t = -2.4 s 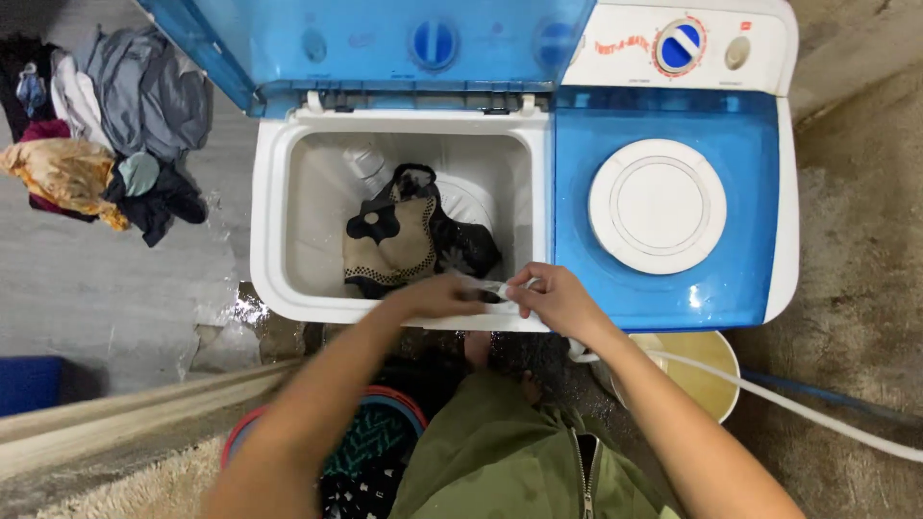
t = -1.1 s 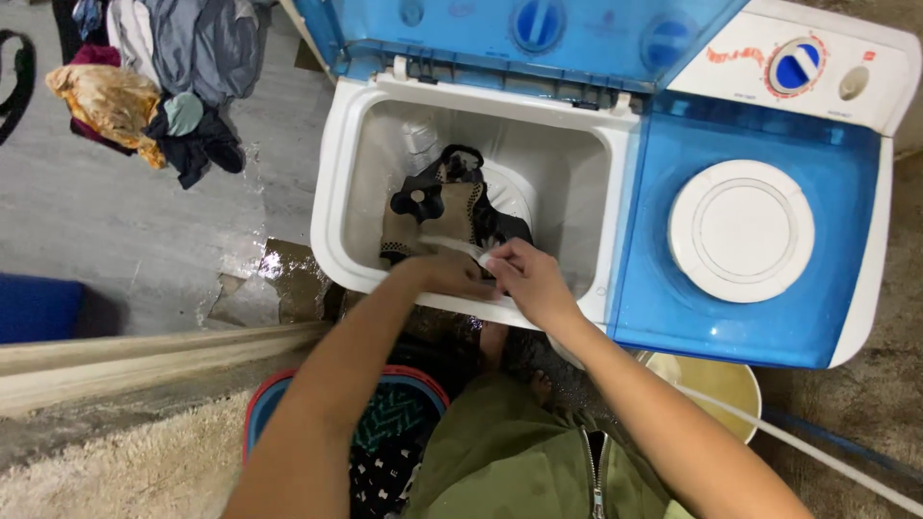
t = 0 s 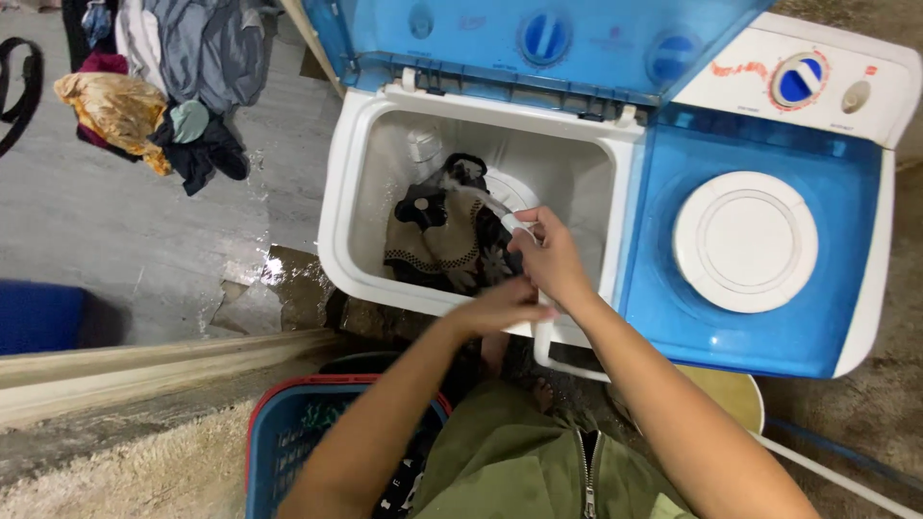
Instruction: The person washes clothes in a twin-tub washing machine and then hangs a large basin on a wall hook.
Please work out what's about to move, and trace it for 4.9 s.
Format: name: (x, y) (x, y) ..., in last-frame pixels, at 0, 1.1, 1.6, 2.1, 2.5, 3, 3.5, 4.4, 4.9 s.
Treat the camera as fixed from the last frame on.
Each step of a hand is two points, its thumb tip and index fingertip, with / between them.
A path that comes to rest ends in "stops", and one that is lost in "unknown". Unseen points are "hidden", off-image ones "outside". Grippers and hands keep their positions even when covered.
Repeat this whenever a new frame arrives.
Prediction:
white water hose: (555, 365) outside outside outside outside outside outside outside outside
left hand: (552, 313)/(553, 291) outside outside outside outside outside outside outside outside
right hand: (516, 233)/(516, 218) outside/(754, 488) outside outside outside outside outside outside outside

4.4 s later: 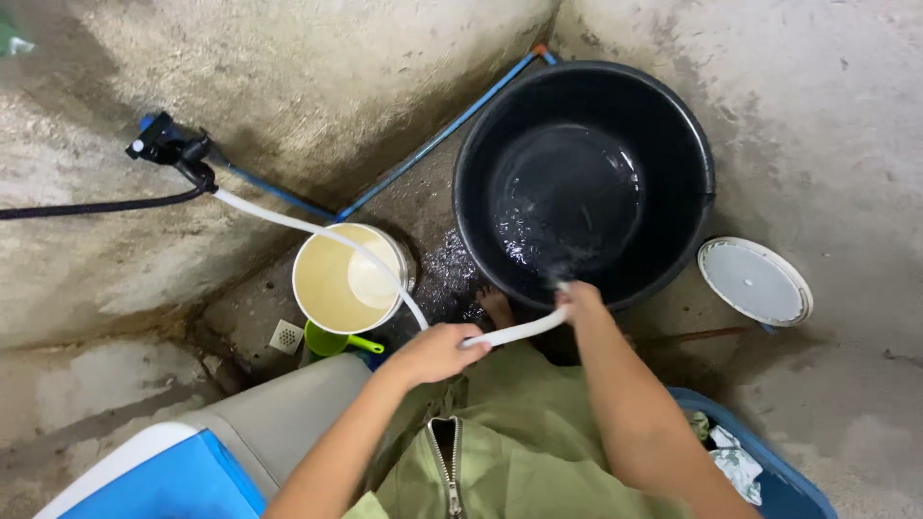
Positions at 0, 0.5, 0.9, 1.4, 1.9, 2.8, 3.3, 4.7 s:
white water hose: (490, 339) (483, 333) (469, 325) (485, 307) (416, 314) (314, 324) (322, 275) (225, 223)
left hand: (489, 348)/(482, 348) (483, 343)/(475, 349) (464, 339)/(460, 350) (491, 318)/(490, 304) (406, 340)/(413, 336) (300, 318)/(302, 313) (307, 335)/(306, 331) (340, 281)/(342, 271)
right hand: (570, 280)/(563, 280) (518, 216)/(510, 221) (507, 205)/(501, 209) (628, 177)/(619, 175) (499, 229)/(490, 231) (352, 350)/(350, 340) (292, 258)/(281, 248) (349, 158)/(353, 163)

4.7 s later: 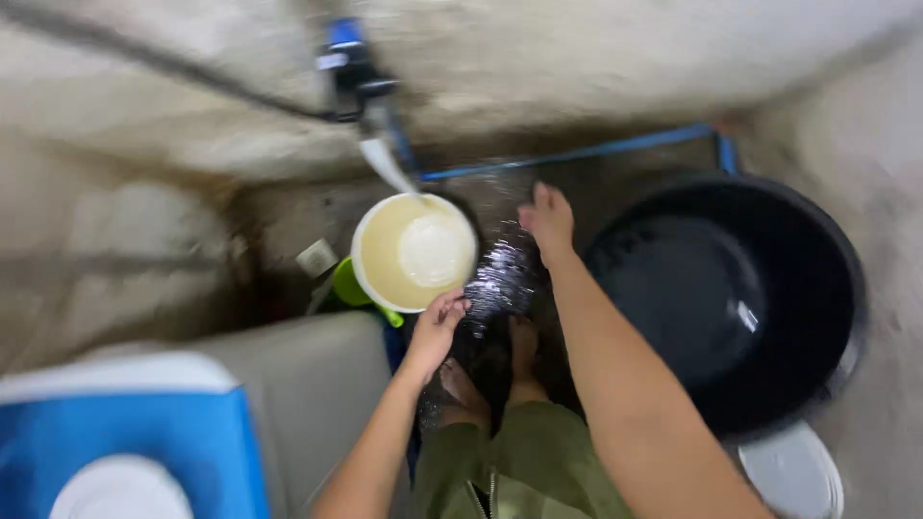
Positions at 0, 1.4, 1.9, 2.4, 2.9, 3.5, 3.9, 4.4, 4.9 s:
large black plastic basin: (714, 306) (684, 259) (717, 162) (731, 141) (904, 83) outside outside outside outside
left hand: (460, 305)/(464, 292) (657, 228)/(658, 205) (697, 137)/(658, 77) (695, 99)/(671, 22) outside outside outside outside outside
right hand: (539, 185)/(534, 187) (751, 192)/(744, 224) outside outside unknown

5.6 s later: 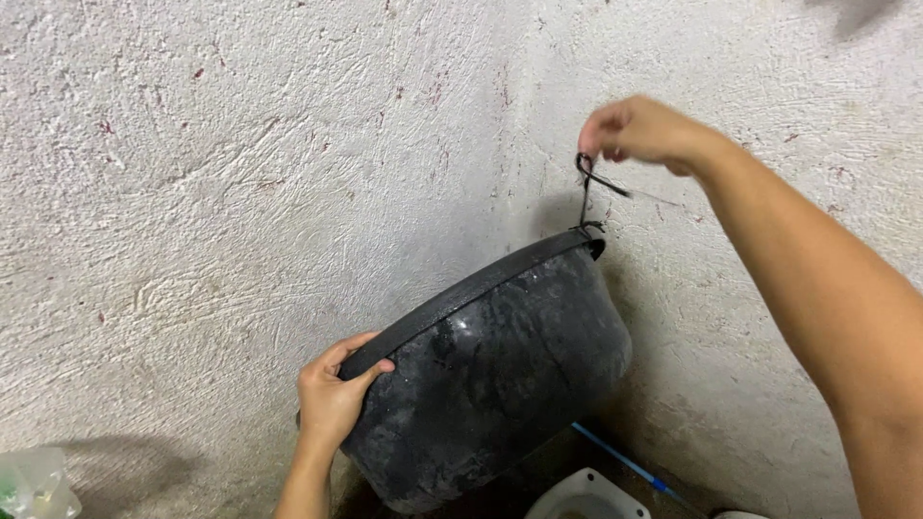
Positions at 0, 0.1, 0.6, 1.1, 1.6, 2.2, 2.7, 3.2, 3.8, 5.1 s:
large black plastic basin: (483, 372) (485, 373) (509, 381) (516, 392) (510, 352) (600, 247) (706, 146) (736, 126) (710, 154) (693, 193)
left hand: (392, 362)/(379, 334) (395, 365)/(381, 336) (394, 359)/(386, 331) (404, 352)/(396, 325) (387, 335)/(371, 307) (422, 191)/(407, 166) (441, 164)/(431, 125) (464, 189)/(457, 154) (497, 183)/(495, 149) (511, 160)/(507, 130)
right hand: (584, 148)/(583, 158) (594, 118)/(593, 130) (571, 265)/(581, 278) (601, 237)/(601, 249) (663, 123)/(659, 137) outside outside outside outside outside

